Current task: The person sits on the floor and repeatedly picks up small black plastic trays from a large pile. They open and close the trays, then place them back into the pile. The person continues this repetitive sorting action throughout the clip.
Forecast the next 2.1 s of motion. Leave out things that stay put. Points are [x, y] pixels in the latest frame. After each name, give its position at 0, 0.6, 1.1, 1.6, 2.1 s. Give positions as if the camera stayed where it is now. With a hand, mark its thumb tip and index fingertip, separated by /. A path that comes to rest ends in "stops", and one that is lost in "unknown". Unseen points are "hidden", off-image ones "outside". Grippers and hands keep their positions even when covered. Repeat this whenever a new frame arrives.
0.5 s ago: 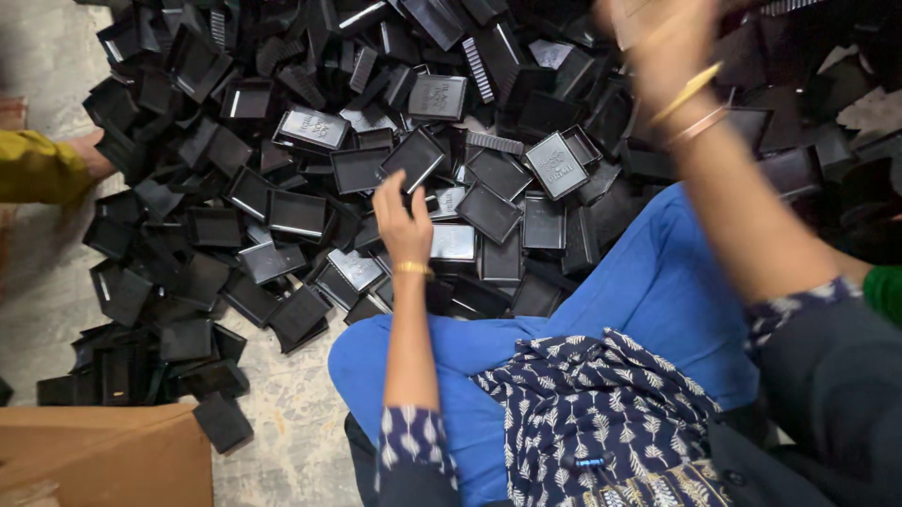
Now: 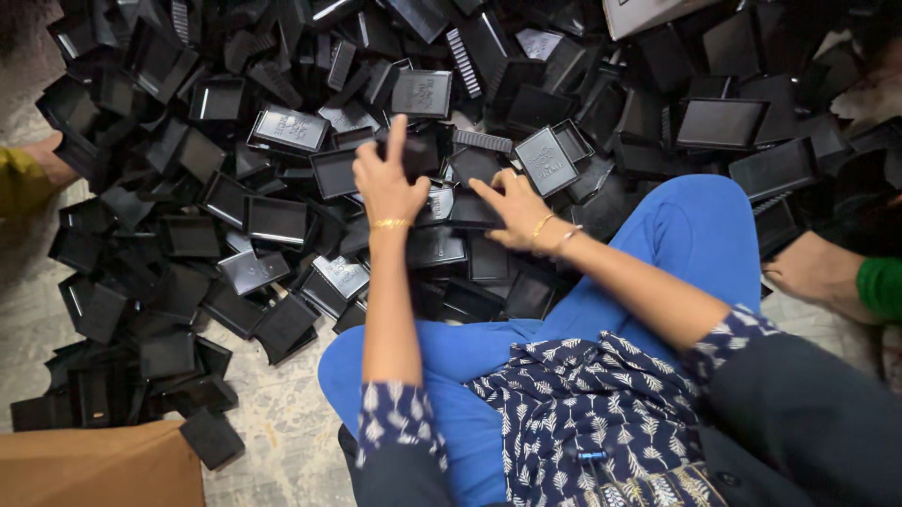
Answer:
black plastic tray: [414, 155] [385, 275] [451, 251] [458, 251] [400, 244]
black plastic tray: [476, 210] [476, 245] [489, 235] [475, 259] [490, 316]
left hand: [421, 178]/[398, 117] [362, 293]/[372, 273] [452, 270]/[431, 243] [474, 262]/[445, 238] [423, 257]/[393, 246]
right hand: [487, 240]/[472, 184] [478, 278]/[467, 243] [501, 229]/[493, 218] [493, 276]/[474, 221] [510, 336]/[459, 285]

